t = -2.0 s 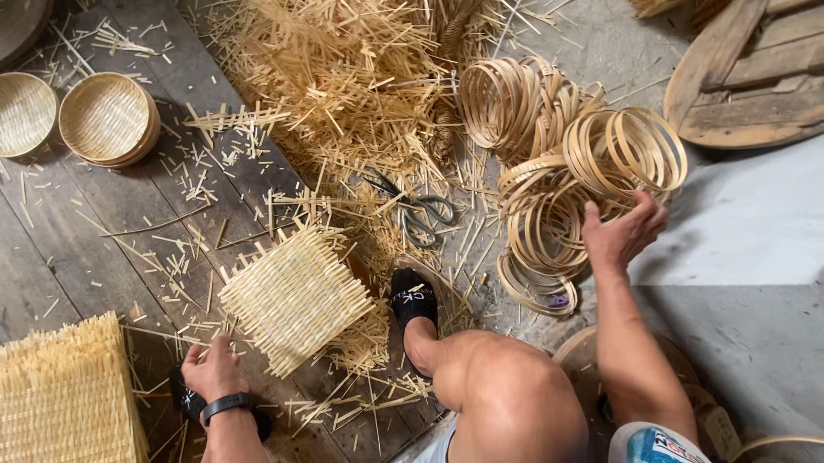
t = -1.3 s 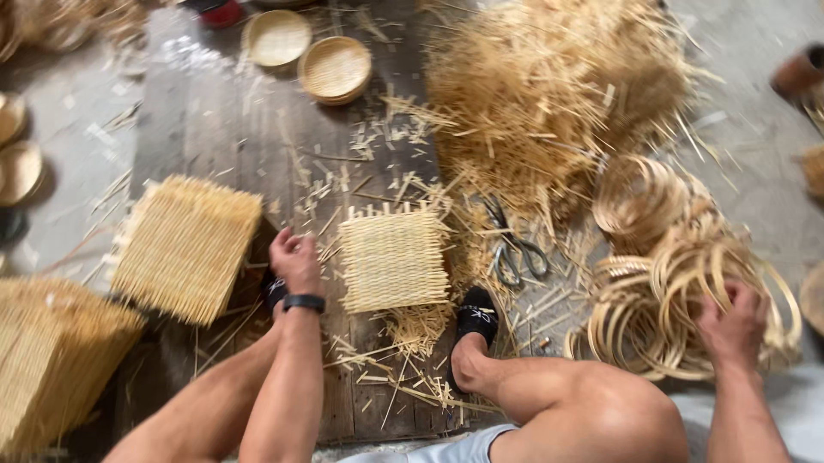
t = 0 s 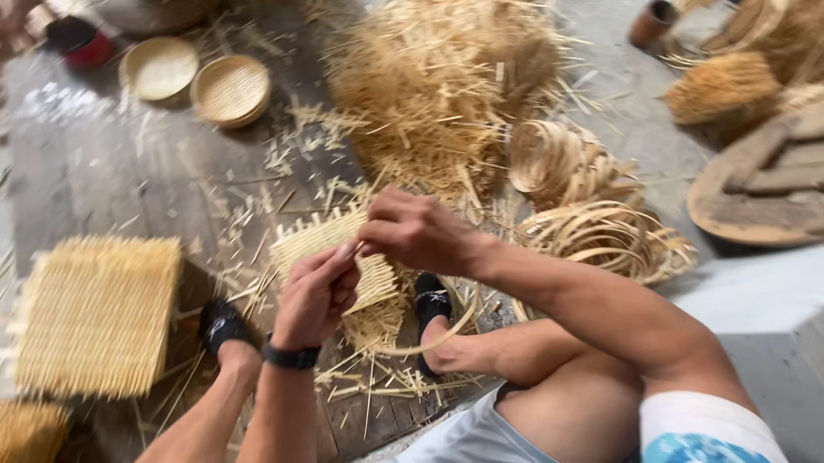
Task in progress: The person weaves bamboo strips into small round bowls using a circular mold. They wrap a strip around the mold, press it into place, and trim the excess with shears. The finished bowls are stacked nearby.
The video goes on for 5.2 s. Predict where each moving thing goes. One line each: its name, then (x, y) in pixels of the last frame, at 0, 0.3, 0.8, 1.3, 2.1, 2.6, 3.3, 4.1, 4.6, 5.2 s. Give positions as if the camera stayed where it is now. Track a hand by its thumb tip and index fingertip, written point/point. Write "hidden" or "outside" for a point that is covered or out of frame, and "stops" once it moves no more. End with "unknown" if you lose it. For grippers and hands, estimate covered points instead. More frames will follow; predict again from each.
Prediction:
bamboo hoop: (409, 296) (403, 316) (352, 263) (345, 254) (338, 242) (334, 246) (363, 261) (366, 263) (365, 253) (374, 266)
left hand: (342, 248)/(358, 258) (316, 217)/(328, 270) (267, 221)/(287, 230) (268, 223)/(270, 252) (268, 223)/(292, 231) (296, 232)/(306, 253) (310, 226)/(319, 252) (314, 227)/(324, 255) (320, 231)/(322, 255) (326, 243)/(331, 265)
right hand: (365, 249)/(364, 233) (341, 266)/(342, 258) (369, 195)/(362, 204) (371, 192)/(370, 218) (375, 186)/(363, 206) (364, 202)/(363, 222) (353, 207)/(358, 219) (335, 218)/(357, 204) (353, 213)/(364, 214) (367, 215)/(399, 226)

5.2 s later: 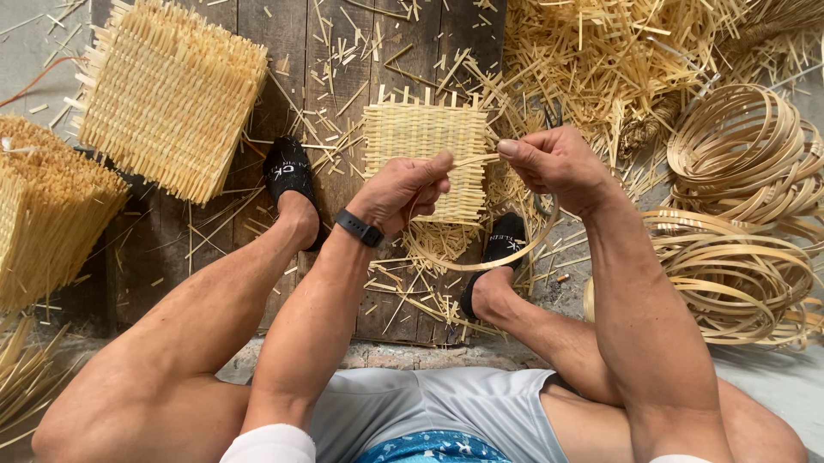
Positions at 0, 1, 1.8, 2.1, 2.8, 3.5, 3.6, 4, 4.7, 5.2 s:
bamboo hoop: (483, 210) (469, 205) (427, 168) (424, 171) (421, 170) (427, 168) (425, 170) (432, 170) (435, 175) (435, 177)
woven bamboo mat: (426, 157) (426, 157) (426, 157) (426, 157) (426, 157) (426, 157) (426, 157) (431, 158) (440, 162) (441, 165)
left hand: (442, 155)/(434, 183) (410, 143)/(421, 175) (377, 152)/(374, 146) (376, 163)/(375, 150) (373, 160)/(369, 154) (379, 161)/(376, 156) (380, 161)/(376, 155) (398, 134)/(393, 124) (428, 136)/(428, 129) (426, 138)/(429, 130)
right hand: (507, 143)/(538, 176) (504, 138)/(506, 169) (480, 158)/(485, 152) (468, 166)/(473, 157) (467, 168)/(468, 163) (469, 165)/(474, 159) (470, 166)/(475, 160) (413, 208)/(409, 153) (402, 212)/(399, 177) (404, 210)/(397, 178)

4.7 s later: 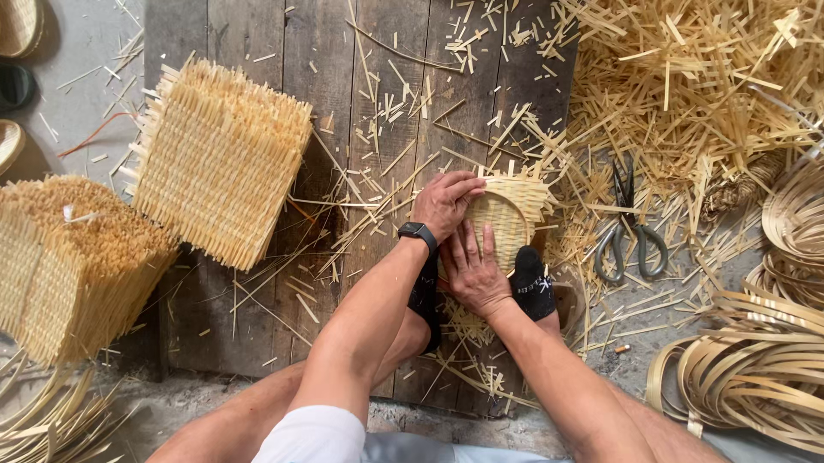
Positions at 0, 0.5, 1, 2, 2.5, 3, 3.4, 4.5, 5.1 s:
bamboo hoop: (484, 235) (483, 236) (475, 241) (473, 223) (476, 225) (485, 234) (474, 233) (498, 225) (493, 239)
woven bamboo mat: (491, 228) (491, 230) (475, 241) (475, 226) (478, 225) (487, 235) (475, 233) (500, 226) (496, 240)
round dark wooden mold: hidden hidden hidden (472, 219) (478, 222) (487, 233) (477, 233) (501, 224) (497, 237)
metal shears: (627, 223) (627, 223) (627, 223) (620, 221) (615, 245) (587, 250) (575, 238) (569, 249) (555, 238)
left hand: (478, 194)/(478, 184) (476, 195)/(479, 185) (476, 188)/(475, 184) (460, 263)/(466, 258) (497, 251)/(485, 196) (488, 271)/(489, 207) (465, 261)/(483, 245) (525, 249)/(483, 193) (506, 262)/(490, 197)
right hand: (445, 270)/(445, 237) (448, 268)/(442, 237) (484, 190)/(483, 183) (616, 253)/(626, 242) (600, 275)/(601, 269) (565, 270)/(571, 282) (545, 262)/(552, 264) (572, 258)/(593, 259) (577, 248)/(585, 249)

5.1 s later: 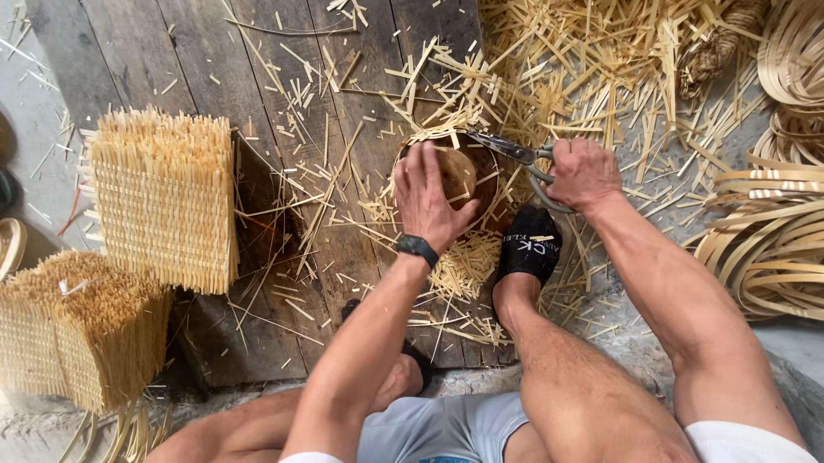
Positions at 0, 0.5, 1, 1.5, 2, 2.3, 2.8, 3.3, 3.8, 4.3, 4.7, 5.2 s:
bamboo hoop: (447, 181) (445, 186) (447, 202) (440, 196) (434, 192) (439, 190) (432, 188) (431, 191) (435, 197) (458, 196) (454, 190) (459, 185)
woven bamboo mat: (447, 181) (445, 186) (447, 201) (440, 196) (434, 192) (439, 190) hidden hidden hidden hidden hidden hidden
round dark wooden mold: (451, 177) (449, 186) (451, 203) (444, 196) (438, 193) (441, 191) (435, 188) (432, 191) (435, 198) (455, 199) (453, 191) (457, 184)
metal shears: (528, 157) (528, 160) (504, 164) (502, 160) (515, 162) (507, 159) (519, 155) (525, 145) (584, 113) (603, 107) stops
left hand: (473, 200)/(426, 138) (461, 218)/(441, 151) (442, 231)/(465, 171) (466, 230)/(456, 168) (455, 233)/(448, 166) (456, 232)/(453, 166) (445, 230)/(452, 167) (439, 234)/(456, 173) (421, 159)/(403, 136) (462, 141)/(450, 137) (393, 162)/(392, 174) (410, 191)/(408, 187)
right hand: (554, 160)/(563, 158) (544, 163)/(557, 152) (522, 179)/(549, 155) (530, 170)/(549, 162) (542, 166)/(559, 165) (536, 164)/(548, 159) (543, 163)/(562, 165) (536, 164)/(564, 154) (571, 148)/(600, 135) (494, 179)/(498, 175) (502, 186)/(516, 174) (510, 179)/(512, 176)

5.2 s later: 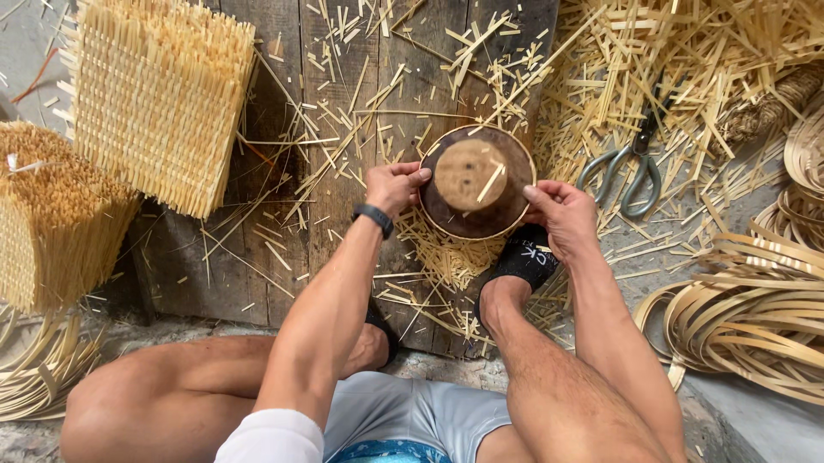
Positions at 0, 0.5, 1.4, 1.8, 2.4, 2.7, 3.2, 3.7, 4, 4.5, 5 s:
bamboo hoop: (476, 181) (474, 169) (480, 148) (434, 98) outside stops
woven bamboo mat: hidden hidden (477, 143) (434, 98) outside stops
round dark wooden mold: (474, 179) (476, 166) (508, 159) (540, 211) (513, 231) (497, 200) (444, 146) (444, 146) hidden hidden hidden
woven bamboo mat: hidden hidden (146, 112) (146, 112) (146, 112) (146, 112) (142, 90) (255, 47) (450, 155) (444, 159) (444, 193)
left hand: (424, 173)/(422, 167) (443, 192)/(441, 181) (456, 111)/(471, 103) (376, 87)/(390, 92) outside (468, 149)/(478, 162) (244, 125)/(167, 60) (333, 131)/(331, 98) (462, 235)/(466, 195) (393, 165)/(383, 154) (306, 145)/(280, 129)
right hand: (529, 190)/(531, 188) (511, 194)/(506, 201) (499, 188)/(524, 142) (562, 231)/(536, 218) (533, 251)/(524, 220) (552, 211)/(516, 183) (502, 184)/(495, 181) (519, 170)/(501, 169) (492, 169)/(501, 168) (484, 174)/(502, 159) (816, 382)/outside

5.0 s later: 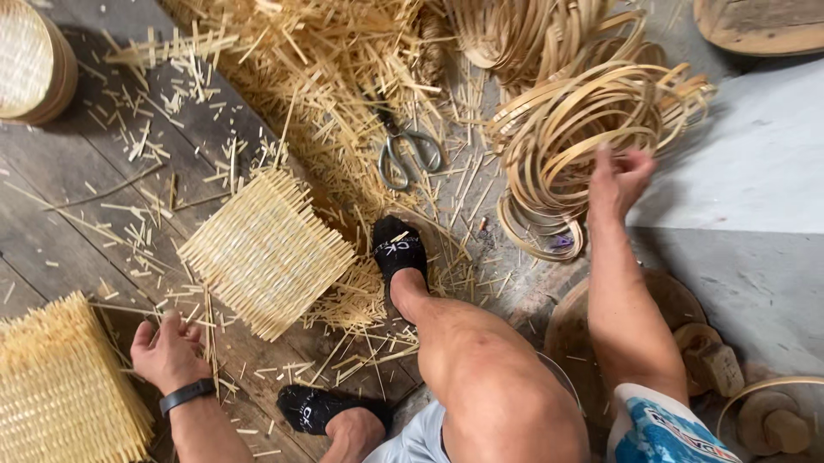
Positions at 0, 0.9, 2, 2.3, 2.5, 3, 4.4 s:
bamboo hoop: hidden (591, 49) (280, 291) (314, 338) (319, 338) (306, 291) (274, 223)
left hand: (175, 314)/(149, 321) (216, 263)/(187, 252) (147, 306)/(149, 283) (88, 263)/(197, 309) (103, 293)/(210, 310) (133, 254)/(217, 277) (240, 253)/(229, 252)
right hand: (604, 138)/(629, 144) (644, 49)/(662, 45) (174, 249)/(177, 210) (193, 319)/(195, 302) (193, 327)/(185, 318) (191, 292)/(179, 254) (302, 189)/(301, 182)

